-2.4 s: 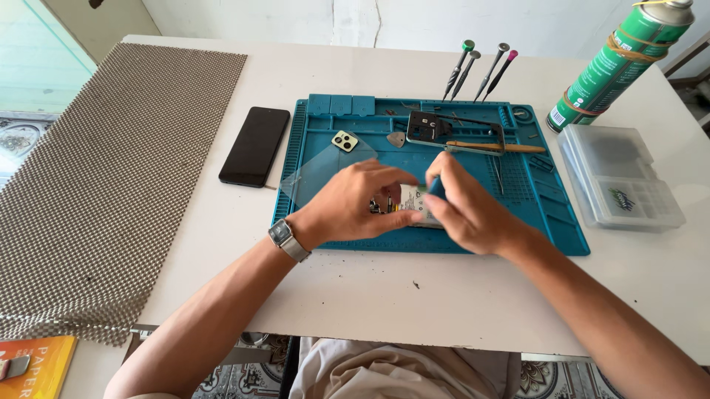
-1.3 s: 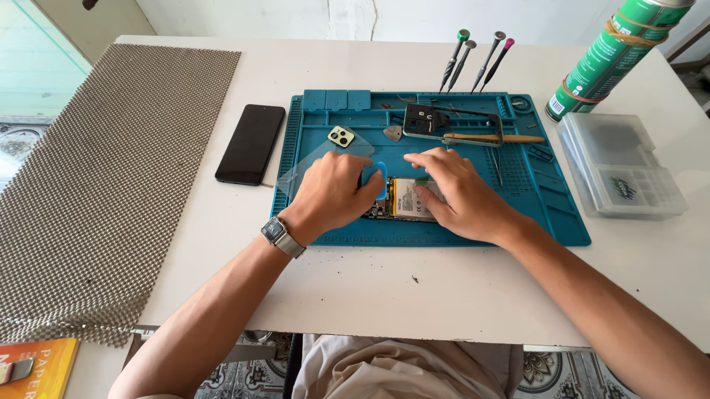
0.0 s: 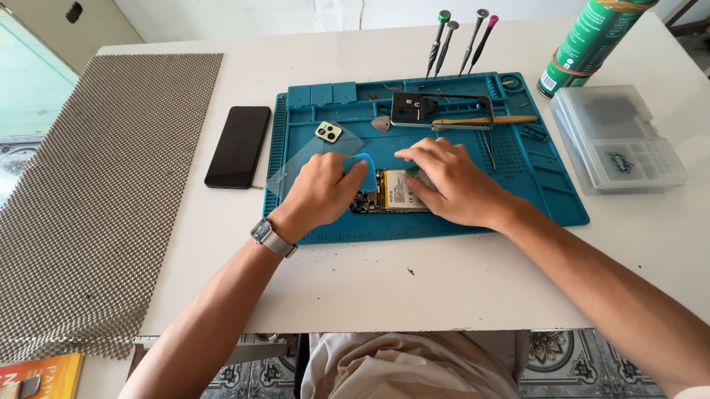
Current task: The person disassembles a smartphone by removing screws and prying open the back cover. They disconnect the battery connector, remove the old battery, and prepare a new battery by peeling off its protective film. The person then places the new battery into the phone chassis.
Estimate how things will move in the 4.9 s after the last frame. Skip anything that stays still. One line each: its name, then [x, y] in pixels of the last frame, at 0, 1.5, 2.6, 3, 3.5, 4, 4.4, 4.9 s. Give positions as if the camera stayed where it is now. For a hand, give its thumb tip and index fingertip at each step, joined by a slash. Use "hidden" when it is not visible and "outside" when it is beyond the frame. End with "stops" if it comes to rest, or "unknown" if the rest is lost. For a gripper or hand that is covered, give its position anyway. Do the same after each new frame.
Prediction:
blue plastic pry tool: [363, 173] [405, 182] [342, 154] [339, 157] [336, 164] [354, 159] stops
white phone battery with yellow edges: [404, 190] [404, 190] [404, 190] [404, 190] [404, 190] [406, 192] [399, 181] [430, 143]
left hand: [363, 168]/[340, 190] [384, 201]/[365, 222] [349, 159]/[325, 192] [352, 161]/[327, 189] [355, 167]/[329, 190] [385, 224]/[374, 161] [388, 222]/[372, 174] [389, 220]/[379, 188]
right hand: [407, 185]/[397, 158] [412, 187]/[405, 162] [394, 201]/[379, 175] [381, 216]/[373, 187] [392, 223]/[391, 170] [412, 173]/[412, 168] [419, 150]/[421, 148] [458, 111]/[458, 110]

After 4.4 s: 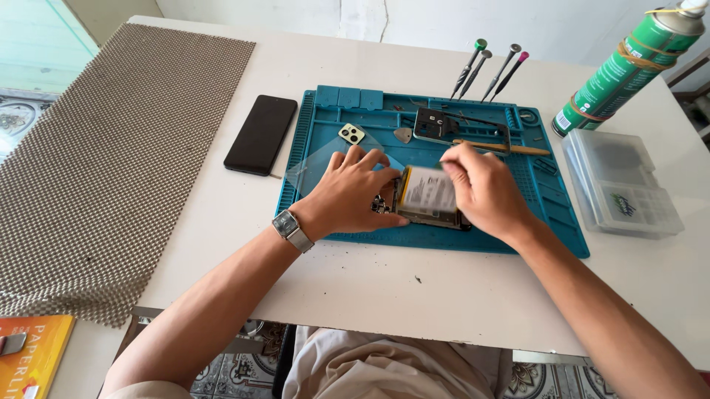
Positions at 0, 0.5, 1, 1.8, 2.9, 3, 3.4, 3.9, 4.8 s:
white phone battery with yellow edges: [428, 191] [462, 159] [460, 159] [460, 159] [460, 159] [460, 159] [473, 146] [466, 140] [441, 154]
opened smartphone chassis: [419, 206] [419, 206] [418, 201] [418, 197] [399, 133] [396, 136] [416, 204] [417, 209] [407, 212]
left hand: [403, 230]/[393, 182] [405, 228]/[399, 195] [399, 229]/[395, 184] [398, 228]/[398, 173] [390, 153]/[386, 134] [387, 150]/[380, 123] [405, 194]/[419, 172] [416, 207]/[411, 169] [417, 163]/[397, 128]
right hand: [446, 165]/[448, 164] [486, 134]/[485, 133] [420, 217]/[426, 179] [417, 238]/[421, 179] [465, 151]/[468, 132] [470, 145]/[479, 128] [471, 149]/[468, 145] [479, 138]/[462, 141] [443, 167]/[435, 159]

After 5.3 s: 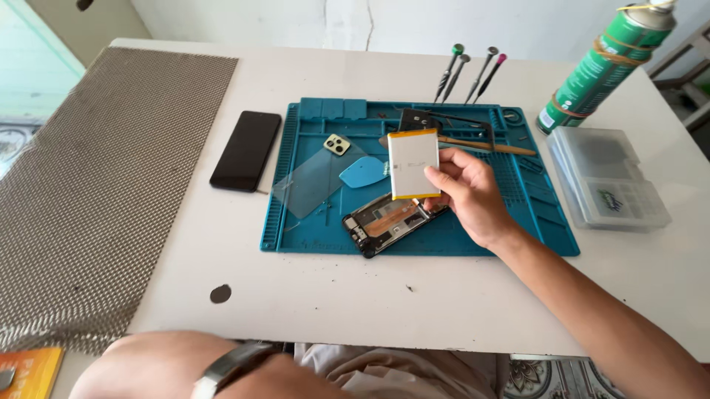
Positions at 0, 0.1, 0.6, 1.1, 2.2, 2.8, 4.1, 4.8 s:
blue plastic pry tool: [363, 172] [363, 172] [363, 172] [363, 172] [363, 172] [363, 172] [473, 158] [449, 181]
white phone battery with yellow edges: [414, 164] [413, 163] [426, 158] [423, 149] [362, 132] [327, 122] [391, 175] [400, 176]
opened smartphone chassis: [394, 219] [394, 219] [394, 219] [394, 219] [419, 194] [428, 189] stops
left hand: outside/[518, 390] outside/[535, 398] outside [417, 154]/[396, 117] [346, 113]/[352, 128] [310, 98]/[331, 103] [344, 125]/[410, 140] [368, 147]/[413, 146]
right hand: [429, 169]/[422, 162] [429, 169]/[421, 162] [441, 163]/[432, 153] [441, 164]/[433, 151] [438, 177]/[439, 157] [380, 180]/[383, 151] [466, 169]/[480, 171] [436, 195]/[441, 161]

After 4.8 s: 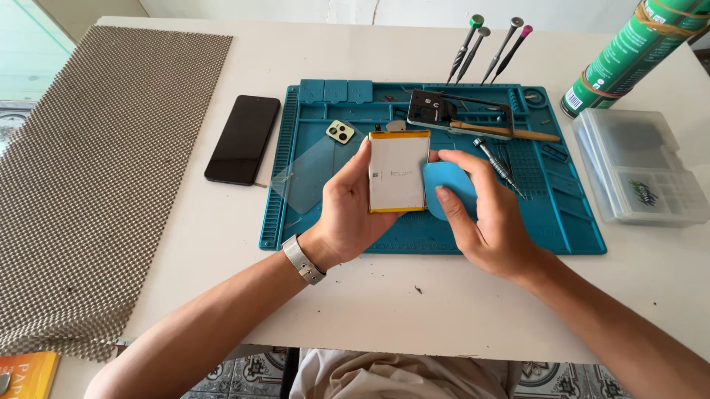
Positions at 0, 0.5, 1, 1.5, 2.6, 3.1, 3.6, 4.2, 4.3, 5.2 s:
blue plastic pry tool: [449, 188] [454, 185] [430, 203] [424, 209] [403, 230] [415, 224] [458, 203] [472, 183] [473, 182] [464, 173]
white phone battery with yellow edges: [398, 172] [391, 168] [375, 178] [374, 185] [380, 186] [381, 186] [403, 197] [403, 190] [403, 193] [400, 195]
left hand: [363, 141]/[413, 138] [354, 140]/[396, 121] [360, 146]/[392, 136] [368, 152]/[389, 149] [373, 154]/[397, 153] [373, 154]/[404, 149] [360, 156]/[421, 163] [415, 172]/[424, 164] [417, 175]/[428, 168] [370, 142]/[424, 168]
right hand: [438, 192]/[444, 155] [442, 187]/[449, 153] [421, 205]/[417, 173] [409, 214]/[407, 181] [397, 238]/[390, 205] [401, 228]/[400, 197] [442, 205]/[446, 172] [454, 180]/[460, 152] [455, 178]/[463, 151] [467, 180]/[452, 165]

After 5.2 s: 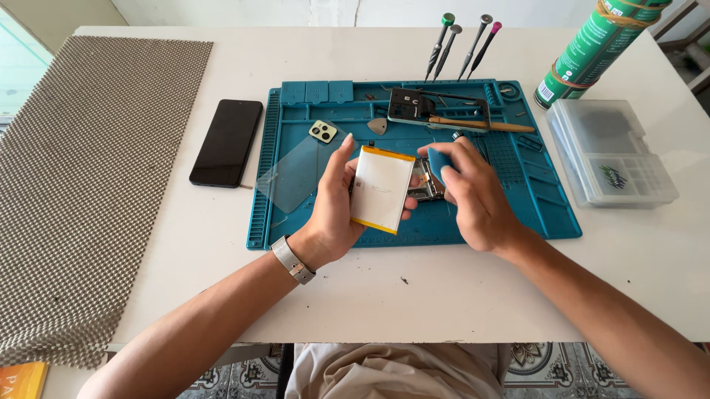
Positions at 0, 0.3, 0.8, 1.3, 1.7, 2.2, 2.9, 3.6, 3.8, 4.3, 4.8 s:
blue plastic pry tool: [439, 164] [441, 165] [435, 167] [414, 188] [415, 186] [415, 186] [405, 198] stops
white phone battery with yellow edges: [382, 190] [382, 185] [380, 189] [381, 190] [379, 189] [380, 189] [390, 202] [389, 204] [391, 206] [392, 207] [390, 194]
left hand: [350, 138]/[404, 162] [381, 171]/[403, 162] [399, 177]/[400, 171] [399, 176]/[400, 170] [394, 172]/[399, 167] [394, 176]/[400, 168] [412, 200]/[411, 182] [411, 203]/[410, 184] [411, 209]/[411, 187] [414, 209]/[414, 190] [404, 195]/[407, 177]
right hand: [445, 172]/[431, 158] [435, 166]/[450, 163] [425, 174]/[429, 159] [426, 203]/[414, 175] [428, 202]/[413, 172] [430, 202]/[414, 173] [421, 212]/[408, 183] [420, 210]/[410, 184] [416, 209]/[409, 185] [414, 202]/[412, 188] [413, 192]/[419, 189]

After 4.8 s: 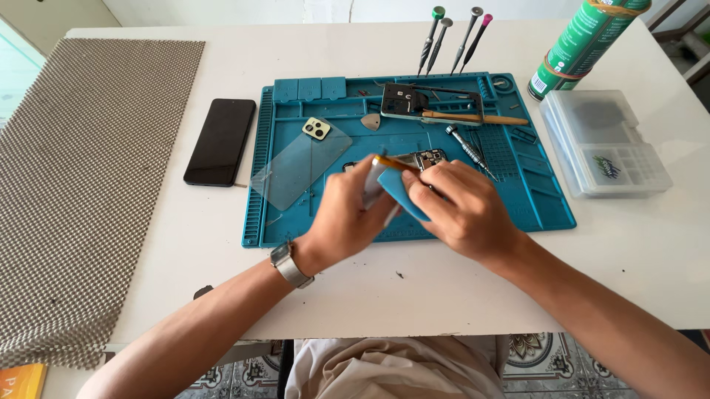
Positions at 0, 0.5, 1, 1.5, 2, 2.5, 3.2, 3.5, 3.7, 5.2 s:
blue plastic pry tool: [402, 193] [409, 189] [406, 195] [440, 159] [424, 175] [422, 177] [421, 179] [420, 180] [421, 180] [437, 152]
white phone battery with yellow edges: [382, 188] [378, 181] [383, 188] [357, 173] [321, 170] [329, 177] [332, 180] [332, 180] [333, 181] [387, 160]
left hand: [396, 189]/[399, 171] [392, 185]/[392, 169] [398, 194]/[394, 178] [372, 155]/[369, 152] [299, 114]/[344, 165] [310, 114]/[354, 175] [317, 118]/[358, 178] [316, 117]/[357, 179] [316, 117]/[357, 180] [353, 138]/[382, 138]
right hand: [406, 186]/[411, 183] [407, 182]/[418, 186] [408, 189]/[413, 186] [429, 160]/[439, 156] [412, 179]/[415, 170] [409, 183]/[414, 175] [407, 185]/[411, 178] [406, 186]/[410, 177] [406, 186]/[410, 177] [428, 153]/[433, 161]

